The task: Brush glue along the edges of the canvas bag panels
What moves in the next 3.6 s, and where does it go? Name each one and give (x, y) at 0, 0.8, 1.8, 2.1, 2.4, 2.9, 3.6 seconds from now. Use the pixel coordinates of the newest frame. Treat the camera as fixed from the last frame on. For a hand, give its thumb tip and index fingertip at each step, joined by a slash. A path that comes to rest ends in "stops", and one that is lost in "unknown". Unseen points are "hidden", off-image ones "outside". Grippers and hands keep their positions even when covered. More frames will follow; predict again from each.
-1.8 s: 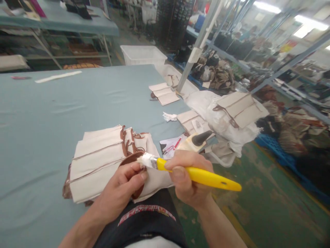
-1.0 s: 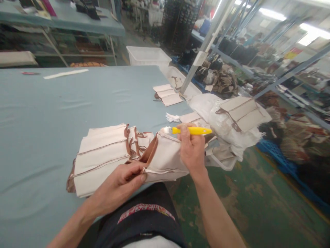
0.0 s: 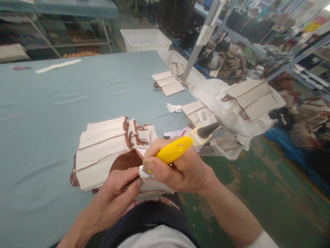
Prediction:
yellow-handled glue brush: (166, 156) (201, 146) (190, 156) (173, 153) (159, 147) (179, 131) (156, 137)
cream canvas bag with brown lining: (144, 174) (151, 169) (149, 169) (146, 169) (149, 175) (153, 170) (149, 169)
left hand: (141, 176)/(141, 194) (135, 174)/(138, 184) (136, 174)/(143, 185) (137, 177)/(146, 183) (140, 174)/(141, 184) (135, 174)/(147, 173) (137, 171)/(151, 166)
right hand: (143, 158)/(148, 172) (183, 141)/(177, 154) (178, 158)/(172, 169) (157, 154)/(162, 171) (145, 142)/(146, 159) (170, 126)/(168, 146) (144, 131)/(148, 149)

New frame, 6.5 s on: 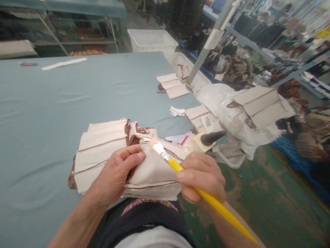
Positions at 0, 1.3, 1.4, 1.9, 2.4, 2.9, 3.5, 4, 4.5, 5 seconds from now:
yellow-handled glue brush: (199, 189) (166, 180) (168, 167) (170, 141) (179, 129) (194, 138) (168, 220) (175, 179) (177, 148) (158, 141)
cream canvas bag with brown lining: (154, 170) (144, 174) (143, 174) (145, 172) (154, 157) (153, 172) (143, 167) (141, 171) (145, 178) (142, 184)
left hand: (154, 160)/(153, 153) (145, 165)/(146, 159) (144, 166)/(146, 159) (137, 157)/(145, 155) (139, 170)/(146, 166) (138, 174)/(145, 177) (134, 182)/(138, 192) (133, 177)/(142, 177) (128, 176)/(139, 177) (131, 179)/(142, 179)
right hand: (177, 189)/(170, 175) (150, 186)/(143, 180) (159, 167)/(149, 161) (165, 137)/(158, 136) (179, 122)/(171, 127) (190, 134)/(180, 135) (145, 218)/(141, 217) (166, 172)/(156, 177) (183, 135)/(178, 148) (146, 137)/(161, 149)

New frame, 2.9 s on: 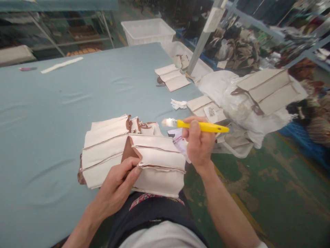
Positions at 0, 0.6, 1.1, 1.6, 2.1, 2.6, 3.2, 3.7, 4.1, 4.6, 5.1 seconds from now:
yellow-handled glue brush: (195, 126) (170, 208) (176, 168) (177, 137) (156, 131) (125, 139) (170, 129) (165, 137) (185, 133) (164, 132) (165, 125)
cream canvas bag with brown lining: (156, 164) (145, 159) (144, 164) (147, 169) (144, 175) (139, 180) (142, 175) (149, 175) (152, 174) (154, 170) (152, 154)
left hand: (140, 166)/(148, 169) (137, 174)/(141, 184) (136, 169)/(145, 170) (130, 168)/(141, 169) (133, 171)/(144, 171) (135, 172)/(145, 177) (130, 155)/(128, 169) (147, 162)/(151, 166) (137, 153)/(141, 150) (144, 150)/(145, 146) (143, 141)/(153, 139)
right hand: (191, 122)/(181, 125) (145, 207)/(143, 206) (166, 161)/(157, 167) (182, 122)/(179, 136) (144, 127)/(161, 139) (109, 144)/(130, 150) (165, 115)/(167, 128) (149, 134)/(153, 142) (157, 129)/(156, 137) (152, 124)/(152, 132) (160, 122)/(157, 126)

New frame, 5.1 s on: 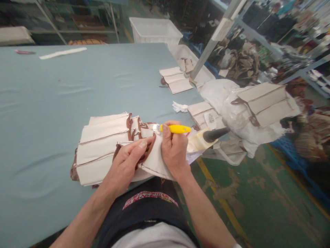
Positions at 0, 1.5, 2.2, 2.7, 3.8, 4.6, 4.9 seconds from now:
yellow-handled glue brush: (170, 129) (175, 122) (175, 123) (205, 128) (194, 150) (177, 137) (181, 141)
cream canvas bag with brown lining: (155, 157) (159, 154) (169, 157) (168, 156) (173, 186) (157, 170) (154, 167)
left hand: (147, 143)/(156, 141) (150, 154)/(148, 169) (170, 153)/(165, 162) (163, 158)/(164, 148) (144, 157)/(152, 151) (145, 166)/(149, 151) (149, 160)/(153, 156)
right hand: (166, 125)/(161, 129) (166, 117)/(162, 130) (164, 120)/(170, 129) (200, 117)/(188, 127) (185, 155)/(181, 154) (161, 132)/(163, 137) (176, 135)/(172, 139)

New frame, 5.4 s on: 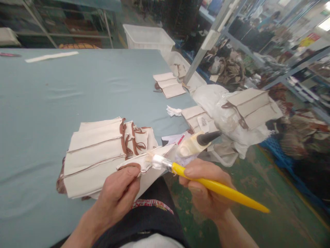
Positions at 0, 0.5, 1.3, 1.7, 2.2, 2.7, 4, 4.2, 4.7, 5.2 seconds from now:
yellow-handled glue brush: (204, 181) (188, 171) (189, 177) (191, 182) (172, 196) (170, 198) (206, 190) (206, 191) (216, 202) (196, 209)
cream canvas bag with brown lining: (150, 167) (150, 167) (148, 169) (149, 168) (153, 165) (151, 160) (153, 167) (154, 169) (156, 173) (157, 171)
left hand: (136, 174)/(141, 185) (138, 175)/(144, 184) (136, 176)/(138, 190) (135, 175)/(135, 193) (139, 173)/(143, 186) (136, 171)/(135, 190) (147, 184)/(153, 192) (148, 187)/(154, 195) (147, 194)/(156, 200) (141, 193)/(152, 199)
right hand: (186, 184)/(182, 177) (185, 164)/(182, 167) (182, 176)/(180, 172) (179, 186)/(175, 178) (164, 192)/(158, 197) (165, 209)/(158, 204) (187, 178)/(186, 184) (197, 176)/(195, 186) (197, 187)/(195, 196) (188, 202)/(183, 208)

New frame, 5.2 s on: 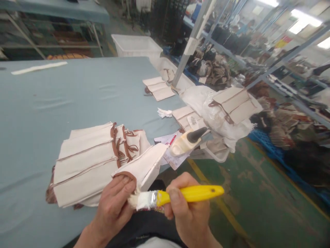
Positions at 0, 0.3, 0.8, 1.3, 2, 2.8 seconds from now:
yellow-handled glue brush: (176, 196) (212, 162) (168, 138) (158, 128) (173, 110) (163, 135)
cream canvas bag with brown lining: (143, 168) (146, 168) (150, 155) (133, 143) (132, 118) (129, 145)
left hand: (128, 190)/(138, 194) (122, 170)/(126, 171) (137, 147)/(136, 144) (117, 130)/(122, 130) (102, 134)/(109, 129) (106, 138)/(112, 138)
right hand: (168, 190)/(166, 199) (203, 157)/(194, 158) (157, 144)/(155, 140) (148, 128)/(146, 131) (163, 109)/(161, 112) (154, 141)/(149, 142)

